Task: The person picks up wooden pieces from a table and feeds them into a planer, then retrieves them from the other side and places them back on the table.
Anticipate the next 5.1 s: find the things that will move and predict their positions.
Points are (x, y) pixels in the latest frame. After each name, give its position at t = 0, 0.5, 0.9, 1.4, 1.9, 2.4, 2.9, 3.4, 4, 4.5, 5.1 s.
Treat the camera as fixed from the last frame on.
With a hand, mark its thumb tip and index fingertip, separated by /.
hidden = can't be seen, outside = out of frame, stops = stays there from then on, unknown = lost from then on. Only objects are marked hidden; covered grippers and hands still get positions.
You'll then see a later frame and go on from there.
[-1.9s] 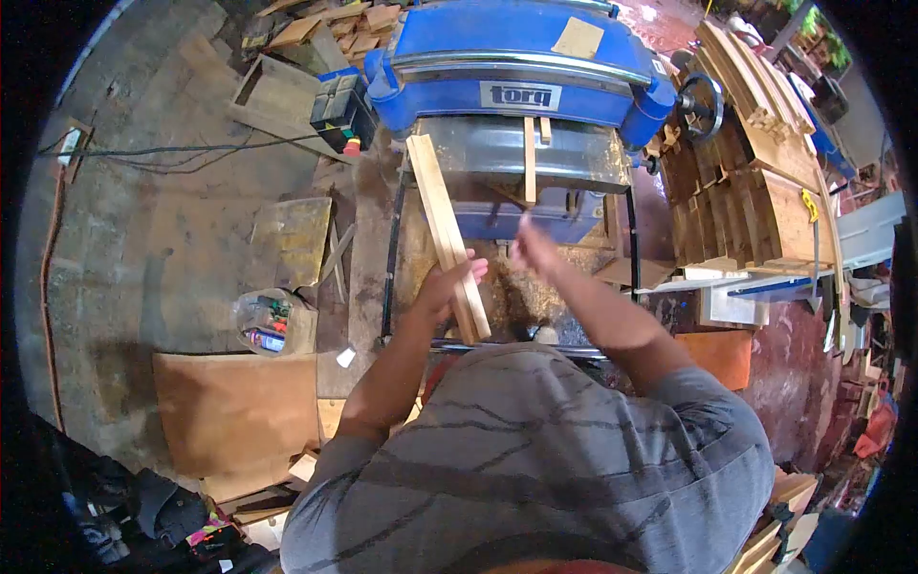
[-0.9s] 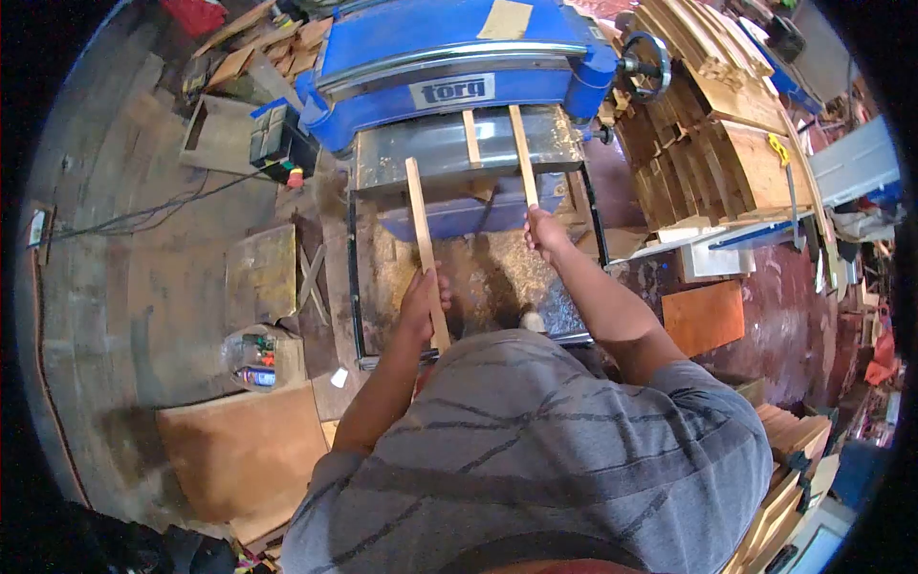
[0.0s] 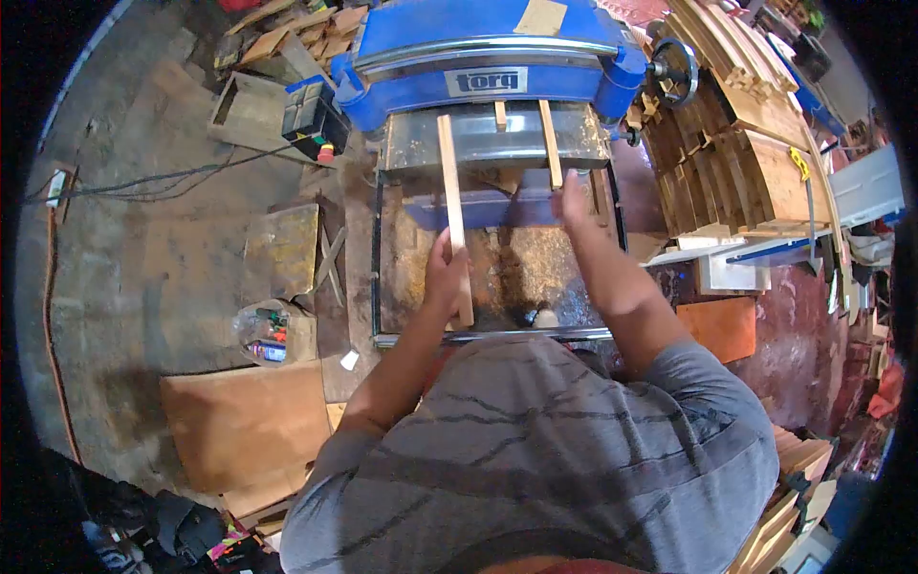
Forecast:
thin wooden strip: (455, 218) (480, 196) (483, 161) (483, 144) (474, 121) (474, 121) (474, 121) (474, 121) (474, 121) hidden hidden
small bundle of wooden strips: hidden hidden hidden hidden (676, 471) (672, 449) (653, 454) (673, 476) (489, 291) (400, 212) (431, 195)
thin wooden strip: hidden hidden hidden hidden hidden hidden hidden hidden hidden (473, 193) (528, 167)
left hand: (466, 251)/(455, 232) (473, 243)/(470, 230) (411, 281)/(411, 266) (416, 282)/(411, 274) (445, 295)/(442, 291) (546, 336)/(546, 316) (544, 333)/(540, 324) (575, 384)/(596, 359) (519, 262)/(532, 267) (440, 190)/(456, 187) (439, 232)/(448, 217)
right hand: (564, 174)/(550, 197) (487, 254)/(482, 265) (485, 196)/(478, 213) (474, 187)/(479, 188) (541, 383)/(563, 366) (644, 445)/(671, 439) (625, 449)/(639, 444) (627, 466)/(640, 460) (525, 340)/(544, 312) (513, 246)/(505, 255) (531, 216)/(523, 228)

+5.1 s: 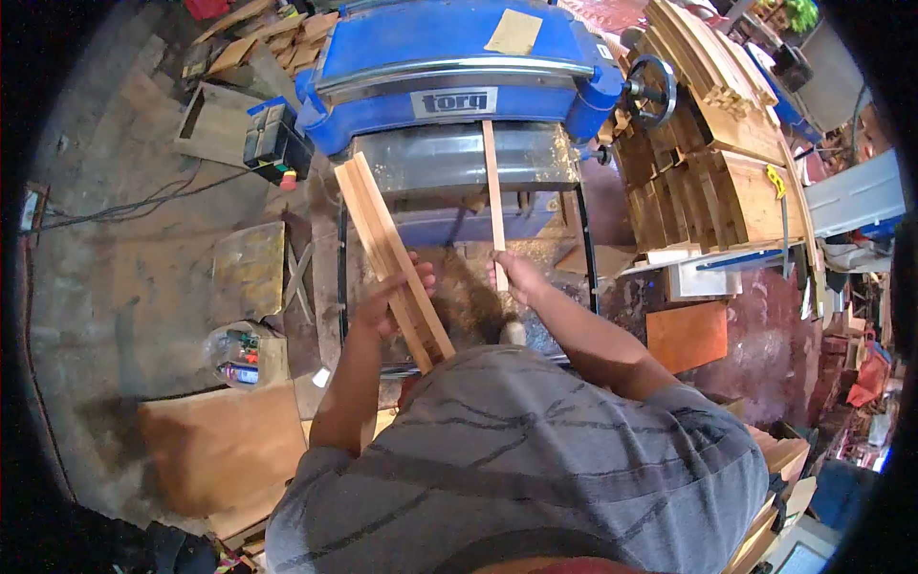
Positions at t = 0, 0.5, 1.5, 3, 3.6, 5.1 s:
small bundle of wooden strips: (393, 261) (401, 274) (366, 288) (338, 282) (370, 286) (407, 257)
thin wooden strip: (495, 205) (496, 199) (466, 183) (466, 183) (466, 183) hidden
thin wooden strip: hidden hidden hidden hidden (415, 222) (502, 179)
left hand: (404, 272)/(413, 253) (409, 278)/(414, 260) (409, 291)/(415, 247) (384, 280)/(395, 263) (410, 253)/(414, 237) (421, 266)/(414, 235)
right hand: (498, 247)/(490, 258) (501, 241)/(493, 255) (457, 309)/(448, 321) (438, 192)/(432, 209) (444, 297)/(438, 308) (503, 216)/(497, 231)

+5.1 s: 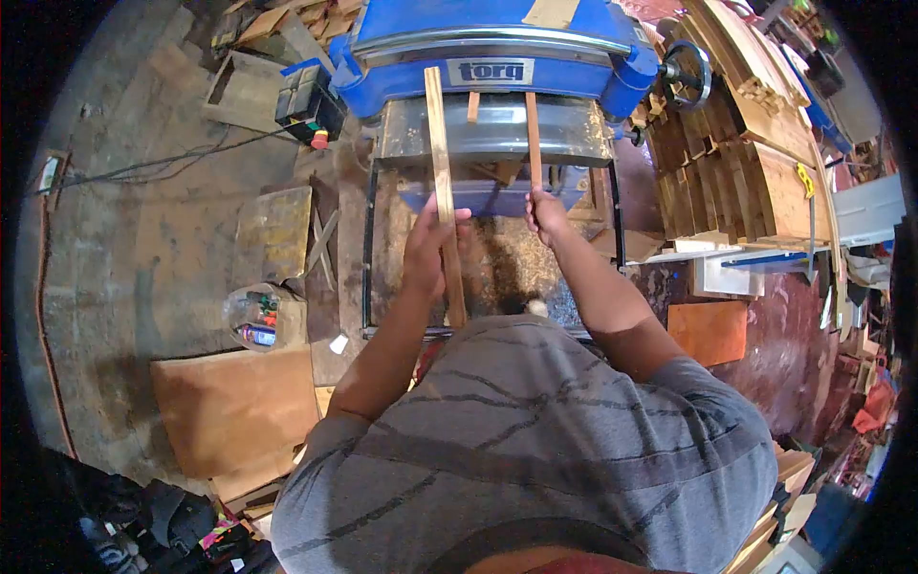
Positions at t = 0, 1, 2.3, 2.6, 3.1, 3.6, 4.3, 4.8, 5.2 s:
small bundle of wooden strips: (443, 194) (403, 190) (443, 179) (471, 196) (450, 154) (443, 139) (486, 174) hidden hidden
thin wooden strip: (535, 151) (533, 111) (533, 111) (533, 111) (533, 111) (533, 111) hidden hidden hidden
left hand: (452, 223)/(445, 193) (411, 208)/(409, 185) (439, 197)/(450, 180) (395, 250)/(389, 232) (401, 273)/(395, 256) (402, 270)/(396, 255) (486, 338)/(497, 312) (549, 339)/(557, 319) (546, 333)/(553, 316)
right hand: (535, 185)/(528, 199) (496, 247)/(480, 268) (478, 275)/(470, 278) (485, 268)/(479, 274) (455, 200)/(448, 212) (444, 168)/(438, 184) (499, 383)/(505, 383) (574, 452)/(605, 454) (584, 452)/(612, 445)

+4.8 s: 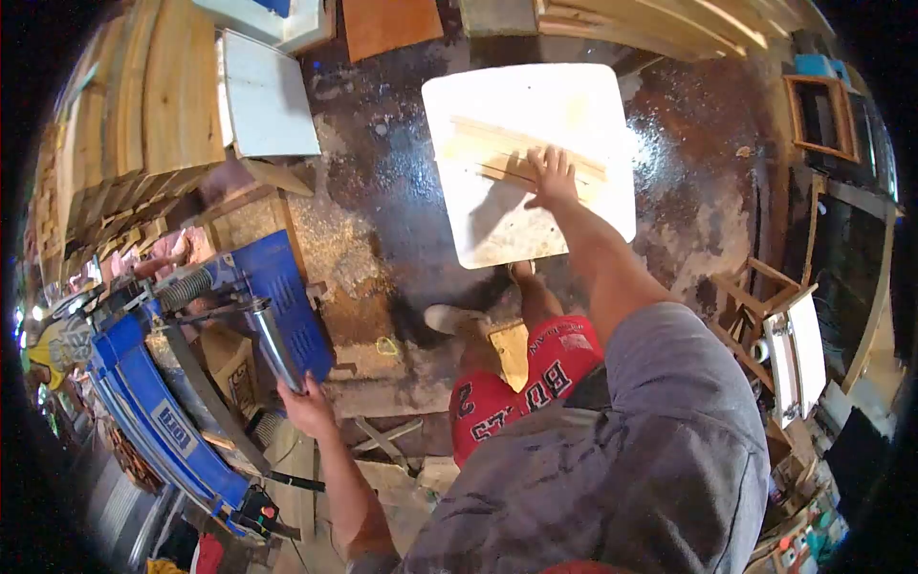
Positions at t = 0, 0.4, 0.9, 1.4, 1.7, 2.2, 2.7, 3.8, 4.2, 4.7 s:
wide bundle of wooden strips: (524, 159) (522, 146) (390, 288) outside (248, 567) outside outside outside outside outside
thin wooden strip: hidden hidden hidden hidden hidden outside (183, 541) (193, 515) (186, 504) (194, 545)
left hand: (308, 377)/(284, 377) (305, 378)/(285, 379) (368, 384)/(313, 371) (268, 509)/(245, 467) (250, 517)/(228, 487) (254, 543)/(225, 511) (256, 548)/(226, 508) (262, 555)/(234, 515) (257, 552)/(228, 513) (272, 564)/(244, 527)
right hand: (529, 207)/(532, 152) (532, 184)/(516, 139) (469, 300)/(441, 217) (307, 520)/(248, 485) (280, 492)/(271, 477) (225, 464)/(239, 465) (216, 414)/(233, 428) (223, 407)/(234, 406) (206, 404)/(218, 405) (215, 432)/(234, 428)

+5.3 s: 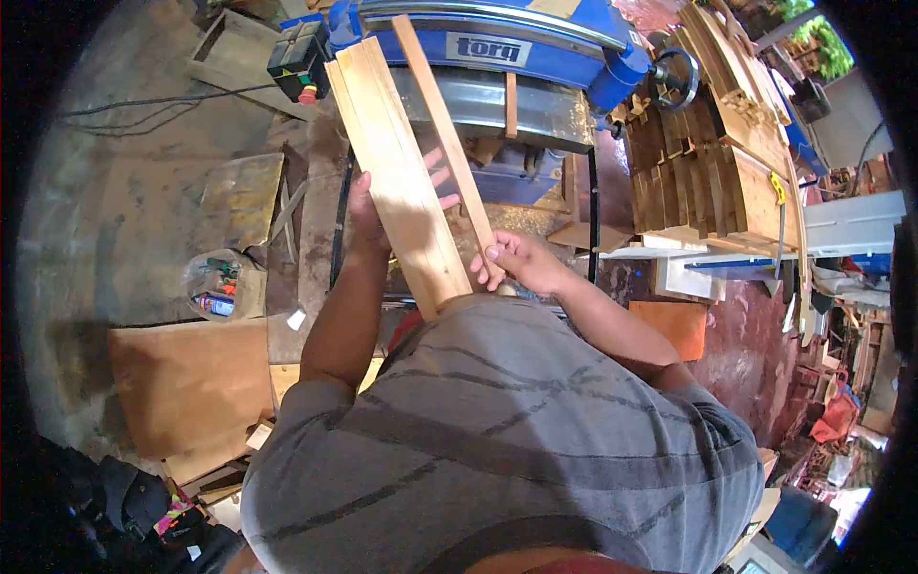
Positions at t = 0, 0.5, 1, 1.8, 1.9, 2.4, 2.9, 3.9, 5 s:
wide bundle of wooden strips: (399, 179) (379, 187) (379, 166) (375, 164) (375, 167) (396, 192) (384, 196) (364, 131) (393, 168)
thin wooden strip: (449, 146) (478, 151) (477, 126) (473, 98) (473, 98) (473, 98) (473, 98) (473, 98) hidden
thin wooden strip: hidden hidden hidden hidden hidden (428, 133) (395, 144) (490, 152) (525, 93)
left hand: (360, 172)/(420, 143) (344, 183)/(400, 154) (344, 164)/(407, 141) (341, 162)/(402, 130) (341, 166)/(403, 130) (365, 178)/(414, 134) (349, 187)/(403, 141) (337, 126)/(399, 108) (394, 171)/(413, 130)
right hand: (487, 248)/(477, 252) (485, 209)/(477, 210) (480, 169)/(469, 177) (464, 172)/(463, 204) (448, 230)/(440, 248) (481, 243)/(473, 223) (491, 239)/(487, 198) (502, 222)/(487, 228) (495, 212)/(477, 230)

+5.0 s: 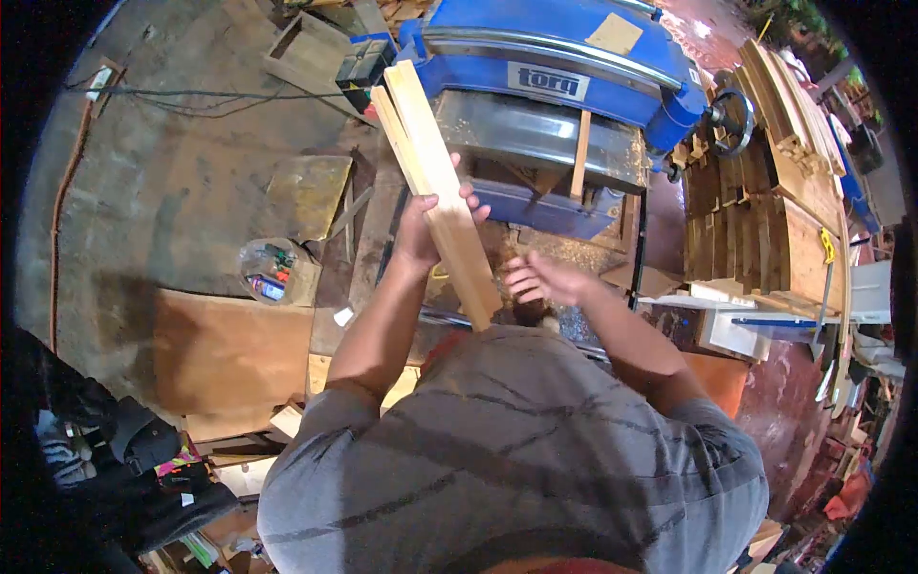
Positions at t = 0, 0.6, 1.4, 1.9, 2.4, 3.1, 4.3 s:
wide bundle of wooden strips: (436, 194) (448, 185) (422, 152) (411, 153) (425, 164) (454, 179) (451, 185)
thin wooden strip: hidden (481, 145) (442, 117) (436, 124) (440, 135) (489, 151) (536, 147)
left hand: (435, 198)/(459, 159) (457, 180)/(478, 155) (435, 159)/(458, 129) (434, 171)/(459, 134) (436, 169)/(457, 130) (463, 187)/(484, 160) (465, 217)/(480, 196)
right hand: (536, 245)/(518, 260) (505, 251)/(492, 246) (479, 243)/(482, 218) (490, 249)/(502, 223) (503, 243)/(514, 214) (532, 233)/(508, 232) (531, 173)/(525, 185)

